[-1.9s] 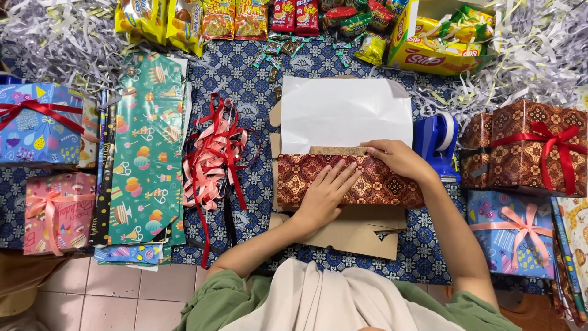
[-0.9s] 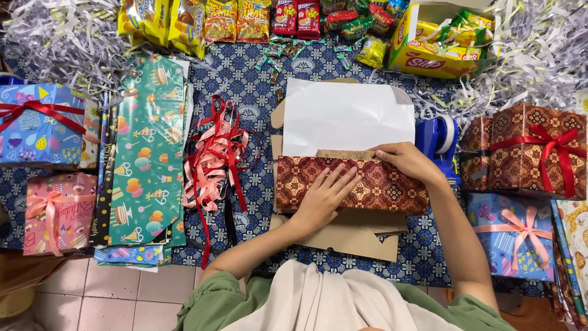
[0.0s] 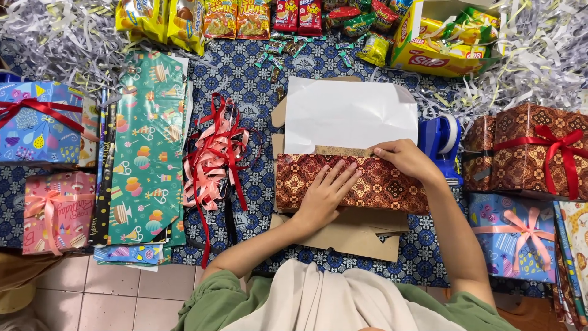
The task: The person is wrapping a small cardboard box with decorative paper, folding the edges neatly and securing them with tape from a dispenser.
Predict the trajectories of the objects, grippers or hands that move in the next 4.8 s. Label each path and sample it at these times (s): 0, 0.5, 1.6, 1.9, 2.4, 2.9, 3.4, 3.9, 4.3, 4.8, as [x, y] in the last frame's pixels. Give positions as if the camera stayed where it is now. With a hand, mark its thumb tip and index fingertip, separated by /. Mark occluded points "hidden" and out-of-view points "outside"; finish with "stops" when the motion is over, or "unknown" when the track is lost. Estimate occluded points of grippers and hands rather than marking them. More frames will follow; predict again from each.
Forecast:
small cardboard box: [347, 152] [350, 150] [347, 150] [351, 148] [354, 151] [350, 139] hidden hidden hidden hidden
left hand: [343, 209]/[360, 173] [338, 208]/[362, 172] [332, 194]/[364, 171] [336, 194]/[366, 169] [343, 200]/[367, 173] [358, 197]/[366, 158] [354, 186]/[355, 153] [337, 185]/[333, 181] [337, 180]/[343, 160] [324, 178]/[324, 169]
right hand: [374, 147]/[370, 150] [384, 132]/[374, 132] [355, 146]/[358, 148] [356, 120]/[356, 113] [365, 86]/[370, 76] [368, 93]/[369, 87] [362, 146]/[366, 145] [363, 163]/[361, 162] [376, 161]/[369, 148] [372, 168]/[366, 151]

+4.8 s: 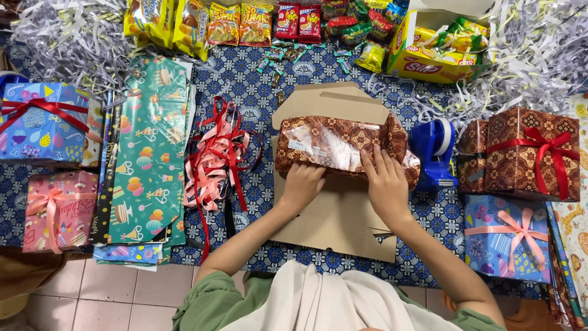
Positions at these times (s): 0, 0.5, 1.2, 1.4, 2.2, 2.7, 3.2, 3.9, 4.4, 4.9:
brown batik-patterned wrapping paper: [345, 148] [346, 148] [339, 150] [337, 156] [338, 158] [341, 147] [341, 146] [338, 151] stops
left hand: [322, 181]/[322, 172] [317, 180]/[321, 170] [337, 183]/[346, 158] [334, 184]/[344, 159] [330, 187]/[341, 162] [326, 187]/[344, 167] [331, 187]/[343, 166] [335, 187]/[338, 167] [337, 187]/[345, 164] [335, 186]/[335, 168]
right hand: [369, 170]/[363, 153] [360, 178]/[362, 157] [358, 185]/[357, 174] [420, 158]/[419, 139] [398, 156]/[391, 142] [400, 154]/[406, 152] [396, 159]/[402, 156] [378, 169]/[385, 160] [381, 160]/[384, 148] [379, 173]/[378, 170]

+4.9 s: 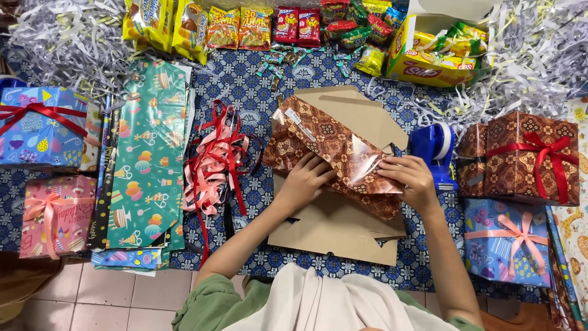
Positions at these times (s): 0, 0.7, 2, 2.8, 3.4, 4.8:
brown batik-patterned wrapping paper: [334, 154] [338, 158] [338, 149] [337, 143] [337, 143] [346, 147]
left hand: [334, 190]/[335, 172] [324, 188]/[328, 177] [332, 183]/[336, 163] [335, 218]/[332, 190] [334, 197]/[340, 177] [339, 172]/[344, 149]
right hand: [378, 177]/[378, 175] [402, 179]/[380, 172] [362, 193]/[362, 167] [375, 176]/[370, 155] [366, 178]/[370, 154] [344, 173]/[344, 157]

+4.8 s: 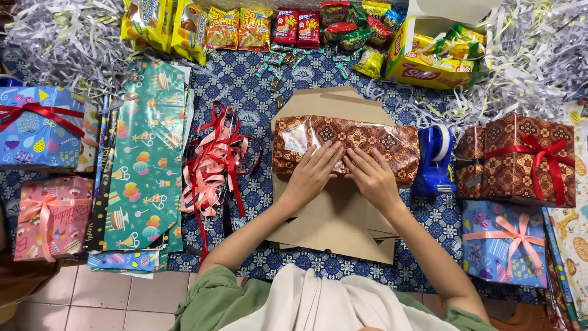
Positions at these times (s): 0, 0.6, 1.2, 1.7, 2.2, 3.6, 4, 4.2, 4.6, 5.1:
left hand: [338, 174]/[344, 150] [332, 173]/[337, 170] [338, 180]/[346, 177] [346, 181]/[354, 173] [347, 182]/[354, 166] [329, 168]/[340, 163] [327, 171]/[323, 157] [263, 126]/[266, 135] [290, 114]/[282, 120] [282, 124]/[268, 114]
right hand: [343, 174]/[344, 159] [347, 172]/[345, 160] [358, 177]/[350, 159] [362, 160]/[354, 153] [372, 154]/[360, 151] [358, 169]/[350, 168] stops

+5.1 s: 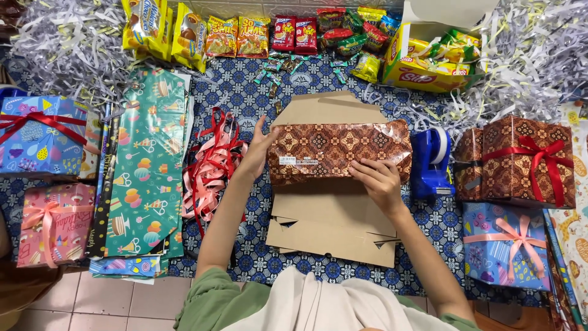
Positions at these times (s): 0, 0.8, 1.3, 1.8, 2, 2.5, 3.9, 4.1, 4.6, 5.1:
left hand: [279, 128]/[266, 118] [270, 135]/[275, 135] [275, 121]/[272, 109] [278, 148]/[274, 148] [293, 148]/[276, 140] [290, 143]/[275, 134] [294, 161]/[287, 154] stops

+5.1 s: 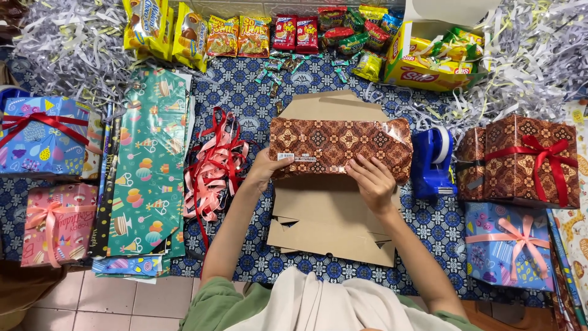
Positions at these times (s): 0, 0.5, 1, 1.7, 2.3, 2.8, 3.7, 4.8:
left hand: [294, 158]/[286, 150] [296, 150]/[286, 134] [360, 179]/[356, 148] [348, 165]/[360, 152] [349, 170]/[365, 162] [351, 170]/[364, 160] [350, 169]/[363, 164] [352, 171]/[361, 165]
right hand: [351, 169]/[346, 168] [350, 169]/[350, 170] [352, 174]/[357, 172] [389, 175]/[402, 167] [395, 169]/[399, 154] [404, 161]/[401, 168] [408, 164]/[422, 152] [368, 176]/[367, 164]

